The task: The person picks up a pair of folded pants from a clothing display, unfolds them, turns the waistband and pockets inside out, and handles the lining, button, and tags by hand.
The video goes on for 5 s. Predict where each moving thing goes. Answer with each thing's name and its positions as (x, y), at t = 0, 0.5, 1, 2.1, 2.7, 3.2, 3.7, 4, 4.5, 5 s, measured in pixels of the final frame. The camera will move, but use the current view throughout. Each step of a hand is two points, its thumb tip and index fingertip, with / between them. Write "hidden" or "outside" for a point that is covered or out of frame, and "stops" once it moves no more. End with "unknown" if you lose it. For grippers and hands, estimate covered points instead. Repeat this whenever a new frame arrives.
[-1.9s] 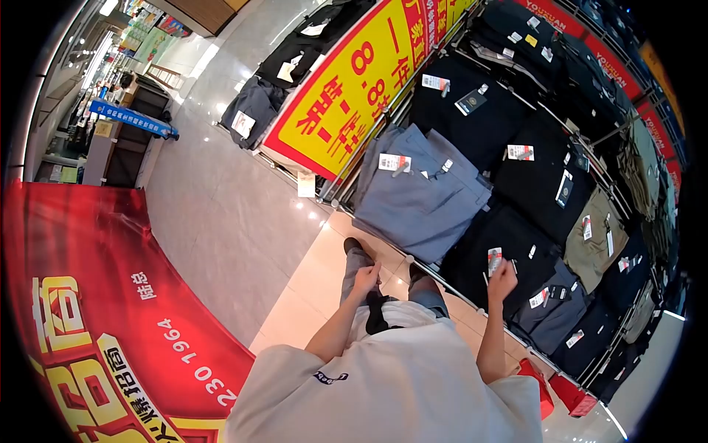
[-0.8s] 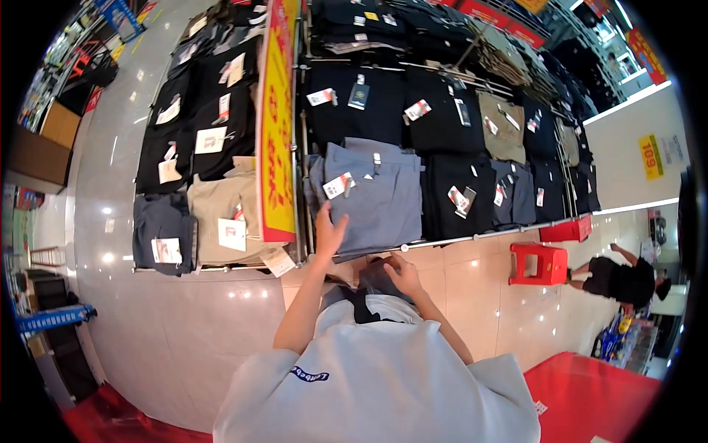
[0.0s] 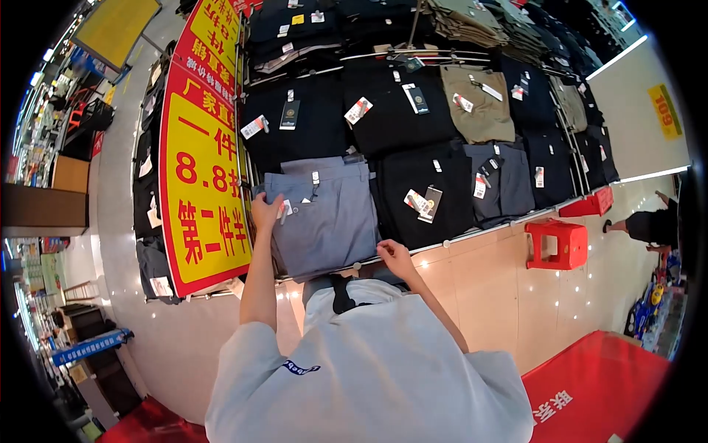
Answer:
blue-gray pants: (324, 219) (324, 218) (330, 213) (339, 195) (341, 199) (333, 200) (323, 207) (328, 208) (324, 213) (328, 218)
left hand: (280, 195)/(264, 193) (287, 197)/(277, 199) (315, 211)/(310, 193) (337, 202)/(321, 177) (338, 203)/(330, 187) (325, 211)/(328, 200) (295, 204)/(289, 185) (305, 208)/(302, 198) (300, 220)/(294, 206) (299, 230)/(294, 211)
right hand: (378, 248)/(379, 246) (359, 219)/(370, 205) (337, 221)/(345, 213) (333, 227)/(331, 213) (321, 236)/(331, 212) (333, 202)/(340, 208) (339, 219)/(343, 214) (329, 227)/(331, 218) (332, 216)/(339, 208) (349, 211)/(371, 202)

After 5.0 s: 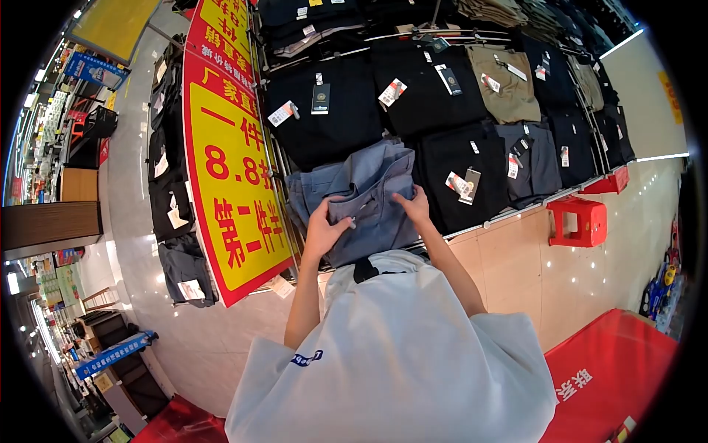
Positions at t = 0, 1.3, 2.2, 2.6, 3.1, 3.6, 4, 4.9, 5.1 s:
blue-gray pants: (371, 205) (387, 225) (411, 188) (370, 211) (351, 197) (347, 193) (324, 162) (313, 156) (311, 172)
left hand: (350, 220)/(343, 200) (375, 284)/(386, 256) (359, 219)/(353, 197) (302, 211)/(302, 208) (238, 169)/(250, 173) (229, 124)/(243, 110) (245, 98)/(265, 81) (228, 79)/(244, 79) (214, 68)/(235, 67)
right hand: (392, 197)/(411, 186) (420, 214)/(418, 203) (419, 229)/(414, 214) (417, 186)/(417, 174) (447, 161)/(438, 160) (414, 222)/(414, 204) (388, 213)/(382, 205) (390, 146)/(384, 131) (384, 136)/(409, 101)

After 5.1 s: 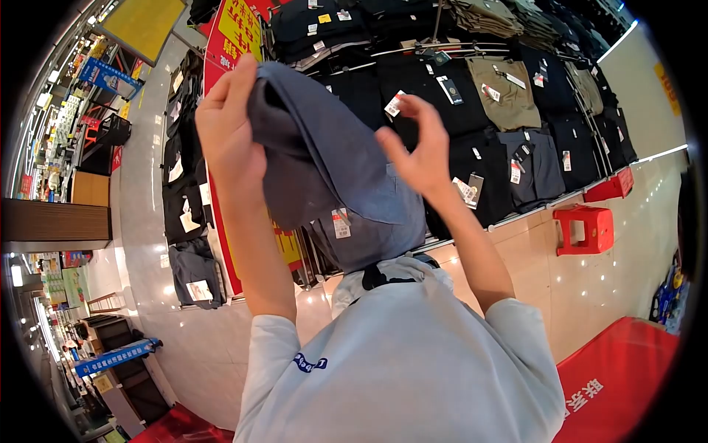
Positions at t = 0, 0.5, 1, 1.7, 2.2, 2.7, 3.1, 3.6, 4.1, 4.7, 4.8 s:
blue-gray pants: (321, 150) (339, 134) (385, 82) (467, 56) (480, 79) (475, 113) (462, 95) (394, 77) (356, 94) (331, 100) (339, 107)
left hand: (245, 60)/(261, 62) (285, 76)/(275, 77) (316, 117)/(309, 108) (416, 160)/(389, 119) (408, 180)/(400, 167) (406, 209)/(401, 198) (352, 195)/(353, 198) (308, 202)/(315, 201) (299, 203)/(308, 198) (255, 150)/(269, 145) (245, 149)/(258, 142)
right hand: (386, 129)/(406, 98) (444, 70)/(436, 57) outside unknown

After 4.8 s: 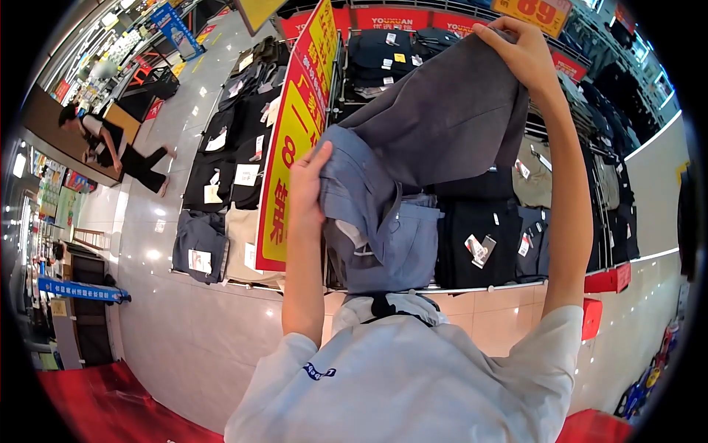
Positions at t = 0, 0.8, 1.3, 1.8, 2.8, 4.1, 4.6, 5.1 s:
blue-gray pants: (420, 138) (354, 159) (382, 172) (398, 184) (500, 231) (386, 239) (410, 177) (554, 153)
left hand: (329, 142)/(338, 141) (306, 100)/(314, 101) (414, 116)/(410, 120) (415, 126)/(408, 117) (501, 386)/(502, 376) (360, 225)/(362, 212) (331, 118)/(340, 110) (364, 180)/(359, 172)
right hand: (482, 30)/(486, 34) (529, 118)/(532, 122) (375, 227)/(398, 187) (445, 210)/(443, 195) (578, 213)/(573, 190) (433, 269)/(432, 252) (507, 163)/(507, 154) (628, 142)/(622, 128)

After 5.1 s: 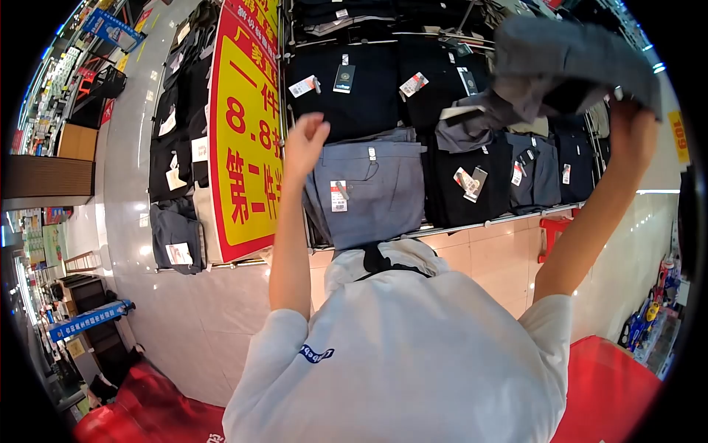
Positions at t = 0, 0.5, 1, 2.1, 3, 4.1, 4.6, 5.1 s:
blue-gray pants: (542, 78) (491, 145) (481, 147) stops
blue-gray pants: (368, 194) (373, 187) (374, 184) (378, 228) (377, 111) (366, 185) stops
left hand: (327, 127)/(320, 119) (333, 167)/(321, 166) (359, 196)/(353, 187) (344, 232)/(348, 219) (276, 144)/(254, 112) (322, 157)/(315, 156) (321, 166)/(311, 165) (315, 168)/(309, 163)
right hand: (645, 85)/(636, 67) (537, 145)/(537, 142) (394, 173)/(375, 140) (440, 207)/(430, 196) (508, 118)/(491, 82) (395, 154)/(393, 140) (407, 155)/(405, 148) (406, 156)/(402, 141)

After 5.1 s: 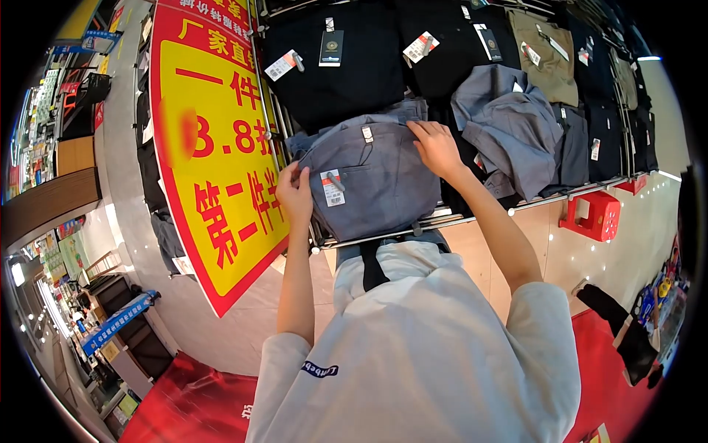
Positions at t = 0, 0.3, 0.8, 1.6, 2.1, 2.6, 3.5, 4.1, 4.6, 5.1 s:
blue-gray pants: (371, 177) (367, 176) (371, 175) (374, 175) (374, 177) (367, 179) (391, 183) (375, 177) (373, 175) (355, 181)
left hand: (306, 169)/(299, 163) (304, 161)/(293, 151) (325, 158)/(313, 148) (341, 170)/(335, 155) (345, 178)/(330, 157) (339, 184)/(329, 160) (393, 206)/(388, 202) (313, 167)/(295, 164) (329, 176)/(324, 173) (328, 188)/(312, 182)
right hand: (417, 143)/(411, 125) (402, 141)/(394, 120) (404, 139)/(396, 114) (402, 136)/(394, 109) (405, 138)/(400, 131) (402, 183)/(396, 173) (439, 201)/(433, 194) (423, 124)/(432, 112) (318, 169)/(342, 142) (350, 143)/(359, 139)

